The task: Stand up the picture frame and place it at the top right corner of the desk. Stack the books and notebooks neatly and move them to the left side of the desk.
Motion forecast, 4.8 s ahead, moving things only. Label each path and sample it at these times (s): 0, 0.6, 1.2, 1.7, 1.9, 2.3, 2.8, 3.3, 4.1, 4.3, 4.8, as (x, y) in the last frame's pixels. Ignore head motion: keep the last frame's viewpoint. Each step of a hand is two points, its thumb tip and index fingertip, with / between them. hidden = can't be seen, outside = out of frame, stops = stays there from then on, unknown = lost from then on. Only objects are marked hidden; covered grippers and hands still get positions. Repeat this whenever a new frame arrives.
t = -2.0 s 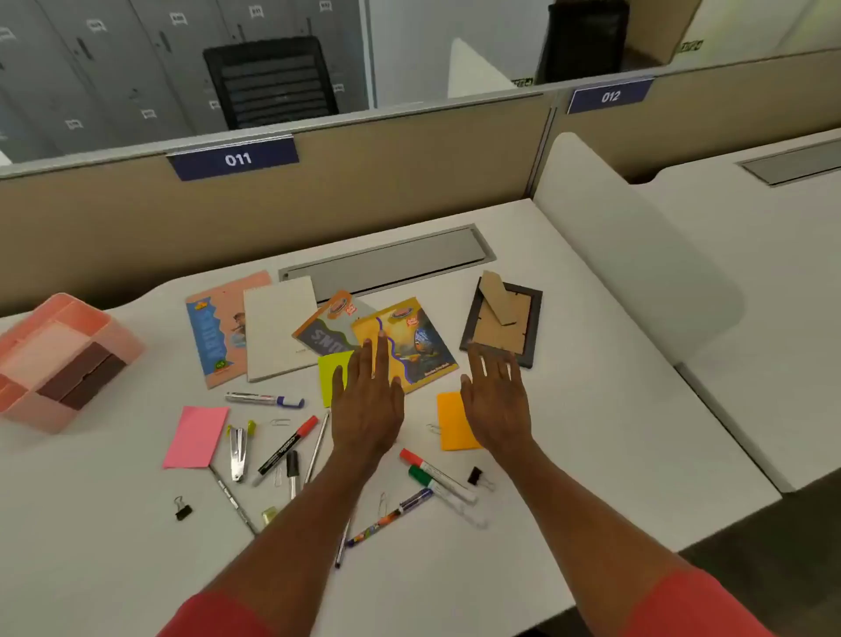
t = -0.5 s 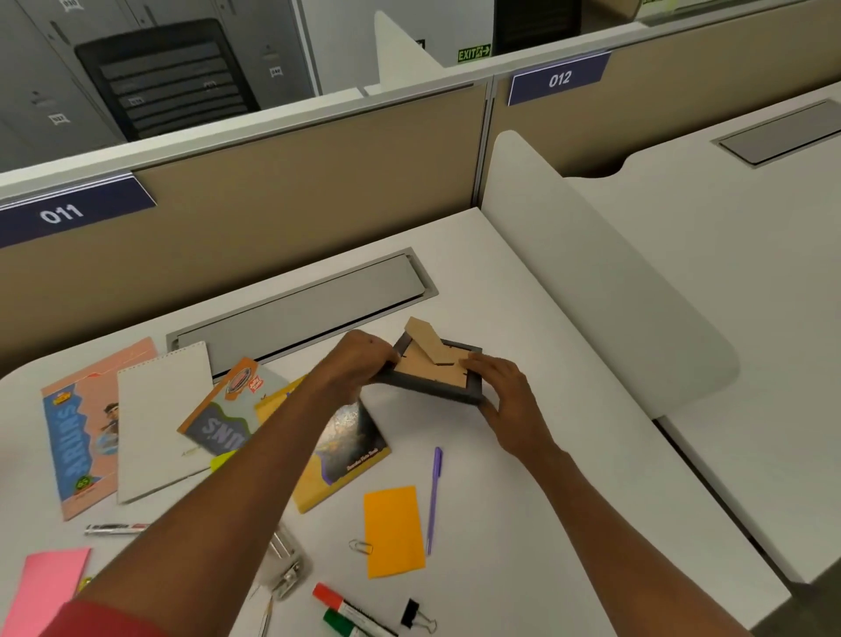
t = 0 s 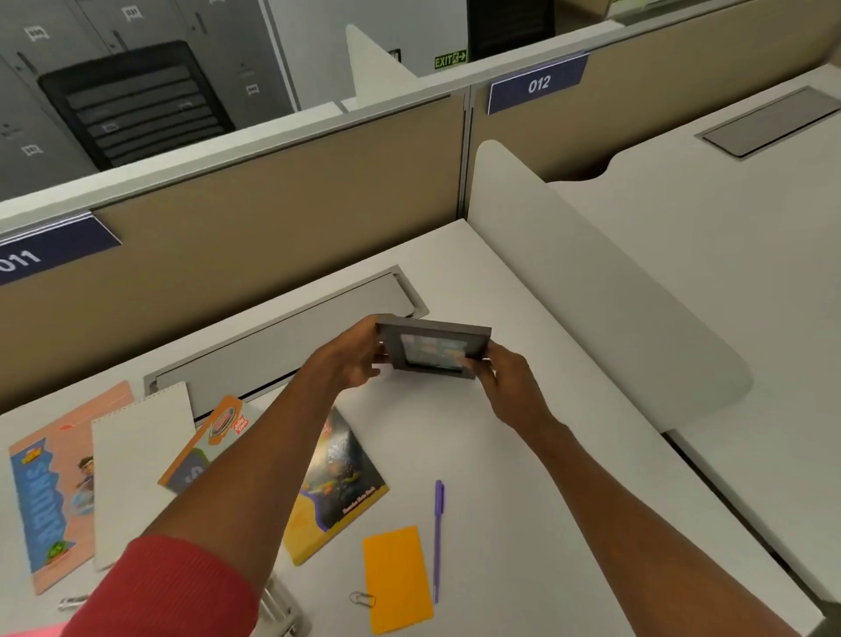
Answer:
black picture frame: (434, 347) (437, 331) (442, 335) (452, 332) stops
pink and blue book: (59, 489) (59, 489) (59, 489) (59, 489) (59, 489) (59, 489) (59, 489) (59, 489) (46, 474) (54, 478) (61, 476)
white spiral notepad: (138, 466) (138, 466) (138, 466) (138, 466) (138, 466) (138, 466) (138, 466) (138, 466) (104, 453) (87, 452) (77, 460)
left hand: (399, 324)/(411, 338) (398, 307)/(426, 318) (392, 331)/(415, 334) (373, 346)/(386, 342) (354, 395)/(348, 379) (257, 519)/(243, 487) (50, 551)/(15, 536) (79, 544)/(47, 507) (54, 528)/(36, 492) (51, 534)/(28, 501) (12, 494)/(6, 482)
right hand: (471, 357)/(466, 343) (469, 337)/(470, 329) (477, 356)/(476, 342) (490, 378)/(502, 348) (505, 396)/(516, 376) (402, 467)/(407, 448) (121, 540)/(144, 501) (109, 592)/(129, 513) (109, 515)/(93, 478) (106, 537)/(71, 496) (66, 475)/(92, 426)

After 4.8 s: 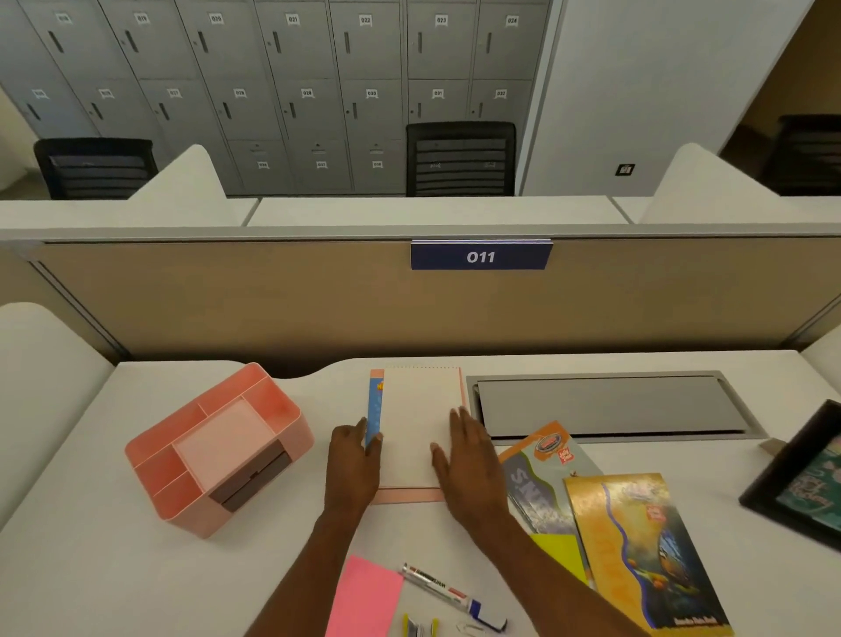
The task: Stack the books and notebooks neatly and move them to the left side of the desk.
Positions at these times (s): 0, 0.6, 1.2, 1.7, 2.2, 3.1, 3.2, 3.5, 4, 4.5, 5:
white spiral notepad: (420, 428) (408, 435) (415, 486) stops
grey and orange notebook: (543, 478) (543, 478) (543, 478) (543, 483) (565, 456) (645, 423) (659, 438) (670, 470) hidden hidden hidden
yellow notebook with fish cover: (644, 554) (644, 554) (644, 554) (642, 566) (624, 539) (674, 502) (681, 506) (691, 512) (544, 436) (404, 422) (408, 414)
left hand: (377, 433)/(363, 419) (374, 442)/(364, 417) (472, 485)/(455, 452) (562, 522)/(533, 501) (549, 471)/(545, 476) (637, 468)/(632, 444) (643, 475)/(644, 453) (642, 497)/(651, 478) (503, 424)/(486, 408) (375, 423)/(373, 417) (380, 408)/(372, 404)
right hand: (435, 441)/(455, 407) (432, 452)/(437, 417) (564, 476)/(597, 450) (632, 556)/(701, 550) (616, 544)/(650, 507) (687, 498)/(708, 470) (691, 504)/(706, 477) (712, 518)/(718, 495) (583, 446)/(591, 427) (434, 421)/(448, 409) (435, 399)/(445, 403)

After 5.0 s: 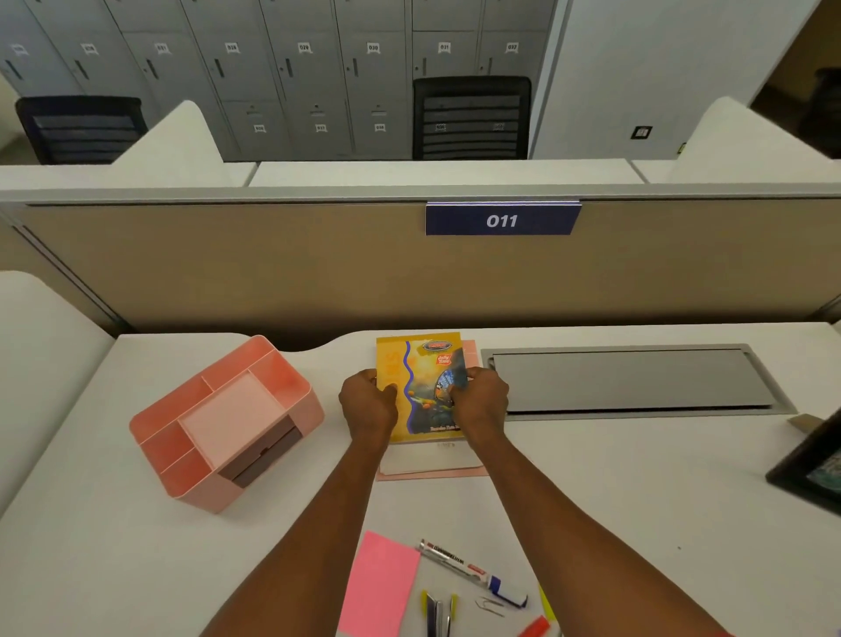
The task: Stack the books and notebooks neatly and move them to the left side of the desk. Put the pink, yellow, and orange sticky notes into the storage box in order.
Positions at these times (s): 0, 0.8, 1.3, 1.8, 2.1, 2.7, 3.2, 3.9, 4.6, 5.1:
pink sticky note pad: (378, 584) (378, 584) (378, 584) (378, 584) (378, 584) (378, 584) (380, 570) (261, 488) (222, 351) (234, 362)
left hand: (393, 381)/(384, 377) (393, 384)/(388, 393) (394, 434)/(358, 403) (397, 559)/(354, 510) outside/(366, 627) outside (363, 585)/(342, 543) (223, 483)/(226, 462) (183, 348)/(190, 344) (202, 360)/(199, 355)
right hand: (451, 373)/(460, 377) (459, 395)/(466, 387) (466, 434)/(484, 401) (471, 580)/(492, 510) outside/(517, 630) outside (377, 627)/(368, 601) (295, 458)/(283, 442) (252, 324)/(238, 321) (250, 332)/(252, 320)

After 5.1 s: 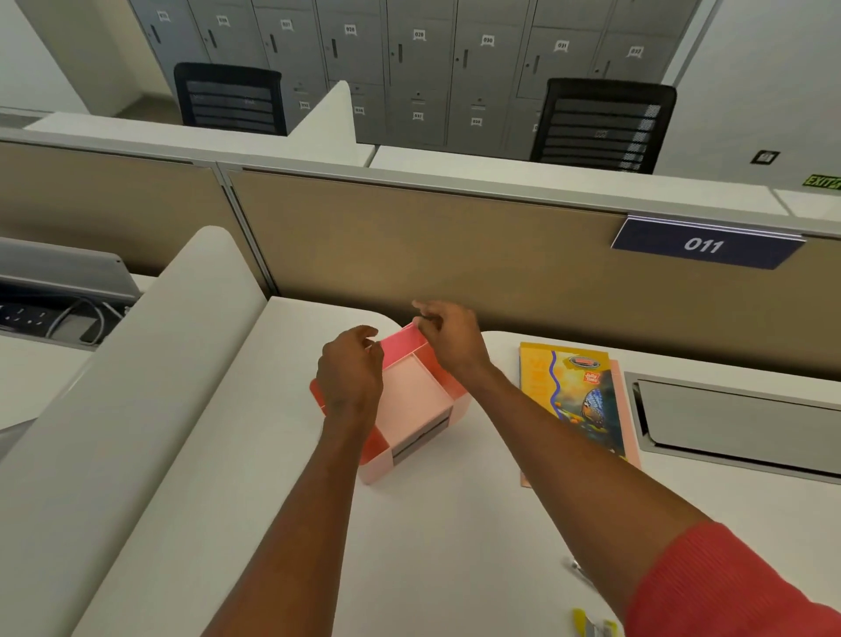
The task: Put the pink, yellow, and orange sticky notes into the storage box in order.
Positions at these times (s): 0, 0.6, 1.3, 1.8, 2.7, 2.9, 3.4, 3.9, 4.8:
pink sticky note pad: (401, 344) (449, 381) (485, 423) stops
yellow-green sticky note pad: (732, 626) (732, 626) (732, 626) (728, 610) (615, 495) (526, 435) (489, 432) stops
pink desk organizer box: (399, 407) (429, 439) (442, 488) stops
left hand: (375, 337)/(367, 331) (419, 368)/(424, 373) (489, 438)/(487, 403) (725, 619)/(702, 569) (592, 502)/(589, 479) (500, 436)/(502, 417) (464, 426)/(464, 415) (476, 436)/(468, 410) outside
right hand: (419, 318)/(418, 306) (499, 402)/(480, 403) (588, 513)/(582, 486) outside/(758, 614) (663, 494)/(653, 472) (574, 429)/(562, 408) (525, 420)/(517, 413) (527, 431)/(532, 410) outside

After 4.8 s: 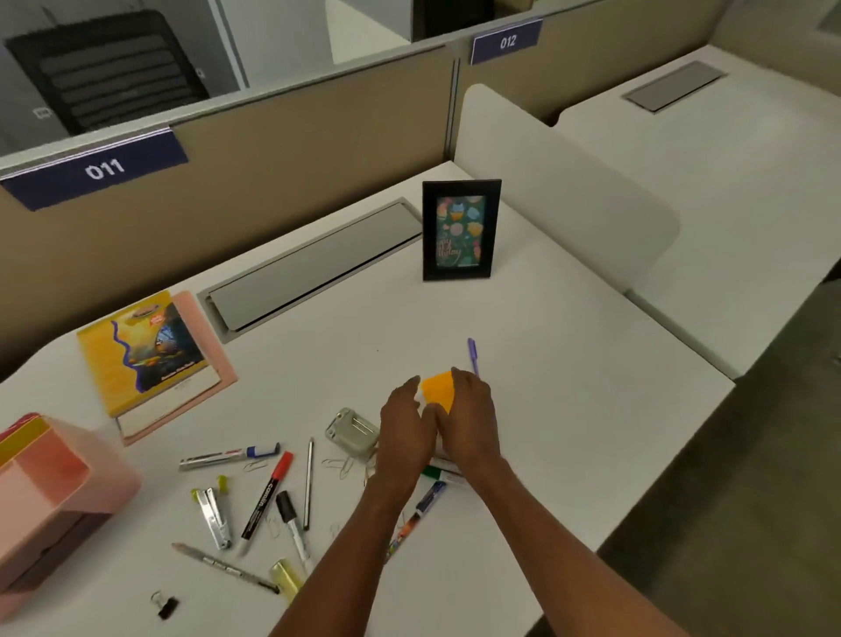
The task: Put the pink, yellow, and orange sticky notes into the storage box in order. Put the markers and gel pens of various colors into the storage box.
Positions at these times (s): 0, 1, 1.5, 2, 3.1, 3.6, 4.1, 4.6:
orange sticky note pad: (438, 390) (290, 369) outside outside (6, 448) stops
black marker with red cap: (265, 500) (265, 500) (265, 500) (265, 500) (265, 500) (265, 500) (288, 460) (254, 457)
white marker with black cap: (293, 528) (293, 528) (293, 528) (293, 528) (293, 528) (293, 528) (301, 502) (297, 496)
left hand: (428, 406)/(418, 378) (261, 369)/(241, 347) outside outside (57, 459)/(28, 433) (252, 499)/(241, 465) (285, 471)/(285, 452) (255, 468)/(242, 431)
right hand: (431, 402)/(449, 379) (283, 347)/(284, 334) outside outside (143, 434)/(131, 410) (280, 498)/(278, 479) (288, 513)/(293, 486) (287, 489)/(289, 442)

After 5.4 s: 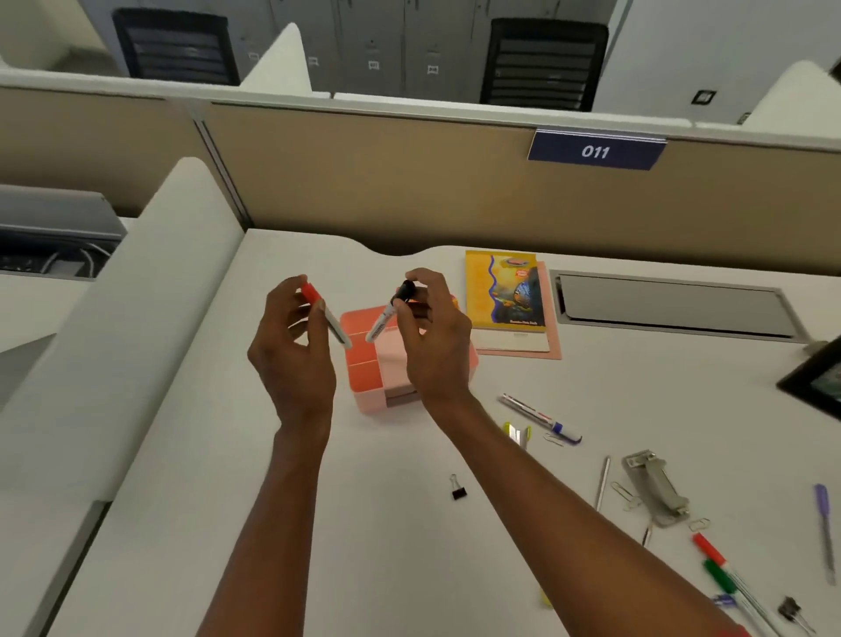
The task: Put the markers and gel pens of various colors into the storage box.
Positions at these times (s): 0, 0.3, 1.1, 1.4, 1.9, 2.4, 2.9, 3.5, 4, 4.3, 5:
black marker with red cap: (326, 314) (341, 325) (350, 333) (341, 334) (341, 334) (341, 334) (341, 334) (341, 334) (341, 334) (341, 334) hidden
white marker with black cap: (389, 311) (370, 313) (361, 329) (354, 336) stops
white marker with red cap: (731, 578) (731, 578) (731, 578) (731, 578) (731, 578) (731, 578) (728, 551) (814, 556) (828, 530) (658, 434) (467, 376)
white marker with green cap: (736, 595) (736, 595) (736, 595) (736, 595) (736, 595) (736, 595) (727, 555) (768, 594) (755, 524) (590, 376) (351, 331)
left hand: (317, 301)/(301, 277) (332, 313)/(322, 294) (348, 335)/(333, 312) (389, 359)/(361, 327) (580, 475)/(578, 431) (735, 589)/(735, 560) (734, 556)/(745, 551) (750, 537)/(727, 514) (756, 485)/(763, 477) (591, 358)/(582, 335) (357, 327)/(347, 313)
right hand: (401, 300)/(409, 277) (372, 301)/(374, 280) (351, 329)/(351, 312) (391, 358)/(406, 320) (582, 475)/(603, 440) (731, 582)/(746, 554) (727, 578)/(739, 567) (803, 550)/(824, 539) outside (693, 426)/(698, 411) (478, 362)/(485, 338)

